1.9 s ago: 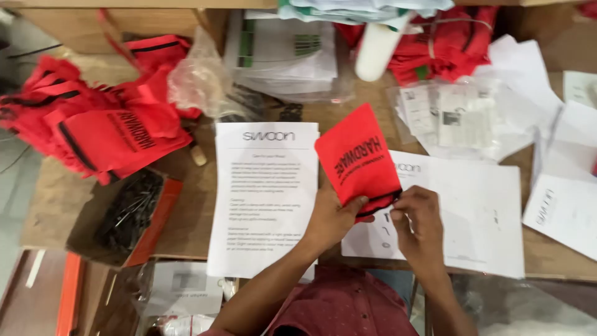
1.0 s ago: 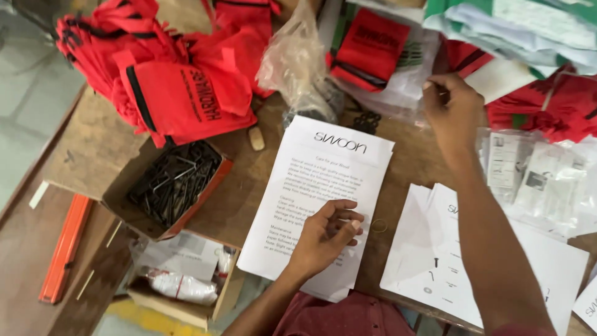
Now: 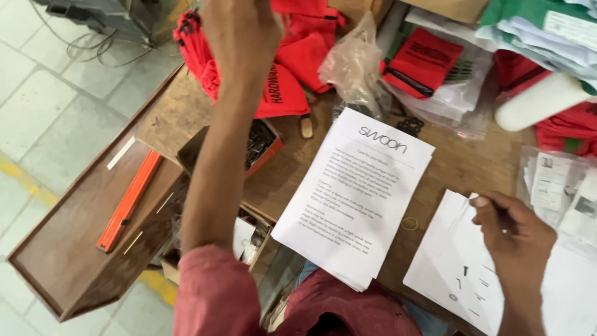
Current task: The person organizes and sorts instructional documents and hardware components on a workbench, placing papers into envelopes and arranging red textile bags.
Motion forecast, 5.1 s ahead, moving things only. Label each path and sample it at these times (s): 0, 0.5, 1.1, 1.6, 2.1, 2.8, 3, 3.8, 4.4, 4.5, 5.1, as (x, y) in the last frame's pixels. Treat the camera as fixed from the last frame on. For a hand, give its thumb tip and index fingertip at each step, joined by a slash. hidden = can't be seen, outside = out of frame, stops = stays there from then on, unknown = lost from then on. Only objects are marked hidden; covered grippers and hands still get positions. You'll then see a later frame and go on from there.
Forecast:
red hardware pouch: (294, 7) (488, 185) (493, 168) stops
wood care instruction sheet: (354, 198) (354, 198) (354, 198) (354, 198) (361, 185) (357, 189) (358, 188) (367, 187) (386, 124) (383, 123) (480, 278)
assembly diagram sheet: (480, 271) (480, 271) (480, 271) (480, 271) (515, 286) (507, 286) (511, 286) (542, 259) (364, 188) (363, 185) (419, 183)
left hand: outside (448, 231)/(482, 219) (370, 280)/(385, 245) (367, 261)/(377, 247) (370, 242)/(365, 239) (367, 244)/(361, 242) (368, 243)/(362, 242) (355, 268)/(362, 260) (337, 250)/(340, 244) (339, 246)/(340, 241) (427, 296)/(459, 249)
right hand: (479, 202)/(483, 195) (491, 221)/(504, 192) (523, 255)/(526, 239) (435, 301)/(448, 281) (439, 300)/(444, 281) (440, 296)/(444, 291) (440, 298)/(446, 298) (493, 250)/(487, 251) (347, 244)/(345, 235) (347, 247)/(349, 234) (424, 280)/(439, 252)

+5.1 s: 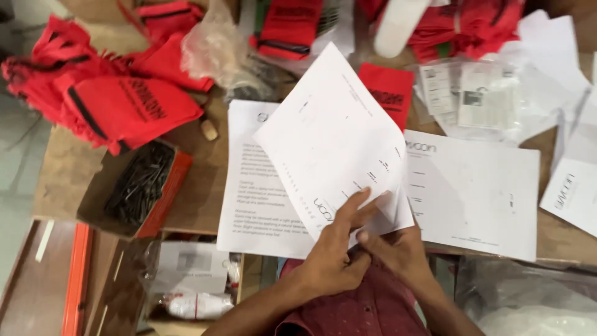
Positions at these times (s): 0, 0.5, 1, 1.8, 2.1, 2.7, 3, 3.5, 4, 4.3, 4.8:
assembly diagram sheet: (331, 145) (454, 145) (458, 159) (429, 174) (430, 177) (433, 180) (430, 181) (431, 179) (391, 189) (385, 190) (473, 180)
left hand: (362, 247)/(365, 193) (364, 151)/(351, 110) (378, 157)/(367, 132) (347, 153)/(344, 136) (344, 170)/(344, 150) (339, 176)/(341, 155) (338, 175)/(341, 154) (337, 173)/(341, 155) (338, 173)/(340, 155) (339, 174)/(340, 153) (385, 195)/(430, 178)
right hand: (363, 231)/(369, 199) (508, 169)/(511, 157) (489, 177)/(502, 156) (495, 179)/(513, 159) (495, 193)/(523, 174) (474, 211)/(491, 179) (471, 217)/(479, 190) (472, 211)/(475, 189) (426, 236)/(400, 212) (408, 241)/(381, 217) (444, 218)/(531, 142)

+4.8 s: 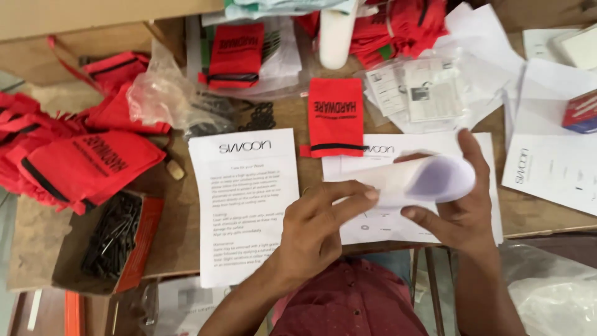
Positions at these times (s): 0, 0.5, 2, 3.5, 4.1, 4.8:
assembly diagram sheet: (401, 182) (396, 180) (347, 172) (346, 191) (347, 198) (325, 213)
left hand: (335, 206)/(365, 186) (334, 187)/(366, 161) (300, 134)/(311, 124) (338, 204)/(337, 175) (331, 213)/(330, 206) (296, 193)/(303, 184)
right hand: (398, 218)/(458, 135) (402, 188)/(420, 150) (396, 209)/(397, 204) (361, 191)/(353, 170) (359, 184)/(357, 177) (346, 206)/(342, 205)

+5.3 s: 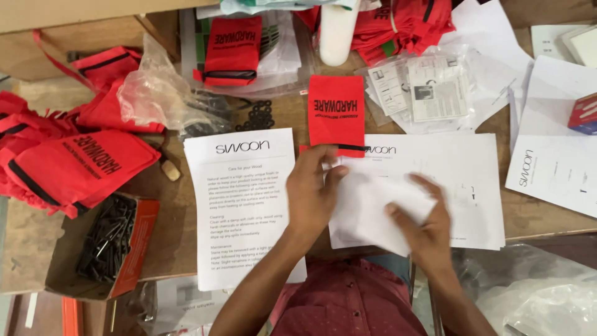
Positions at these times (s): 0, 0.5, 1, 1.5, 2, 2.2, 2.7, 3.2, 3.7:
red hardware pouch: (336, 114) (344, 112) (318, 125) (324, 121) (326, 136) (315, 141) (332, 151) (328, 141) (325, 140)
assembly diagram sheet: (384, 207) (394, 165) (373, 159) (357, 165) (378, 157) (370, 155) (382, 187) (402, 189) (396, 188)
left hand: (340, 165)/(336, 156) (368, 156)/(365, 149) (331, 166)/(326, 158) (324, 167)/(328, 148) (359, 180)/(353, 157) (357, 175)/(355, 164) (341, 185)/(332, 166) (344, 171)/(342, 162) (341, 168)/(342, 160)
right hand: (392, 212)/(412, 178) (389, 183)/(393, 167) (379, 172)/(379, 160) (359, 175)/(357, 163) (368, 175)/(364, 168) (366, 178)/(362, 171) (380, 169)/(377, 167) (408, 205)/(443, 175) (402, 204)/(429, 185)

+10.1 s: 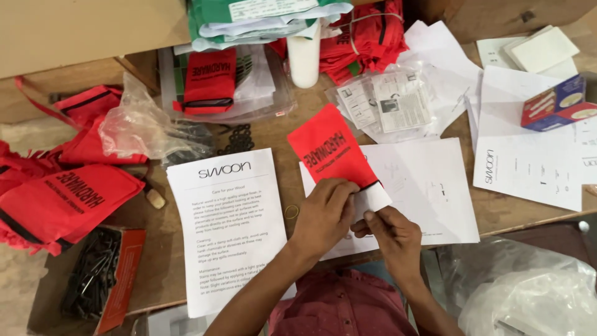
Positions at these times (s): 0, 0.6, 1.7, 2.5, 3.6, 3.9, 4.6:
red hardware pouch: (331, 151) (327, 168) (240, 139) (194, 111) stops
wood care instruction sheet: (229, 231) (229, 231) (229, 231) (231, 223) (279, 186) (303, 188) hidden
assembly diagram sheet: (410, 191) (410, 191) (410, 191) (392, 188) (394, 176) (399, 157) (305, 193)
left hand: (350, 203)/(355, 188) (364, 214)/(369, 203) (265, 195)/(249, 174) (265, 293)/(269, 272) (292, 230)/(288, 216) (306, 241)/(314, 229) (309, 264)/(309, 263)
right hand: (370, 215)/(365, 217) (371, 210)/(366, 201) (293, 146)/(290, 136) (353, 225)/(350, 198) (404, 206)/(405, 206) (412, 203)/(410, 194) (339, 250)/(323, 244)

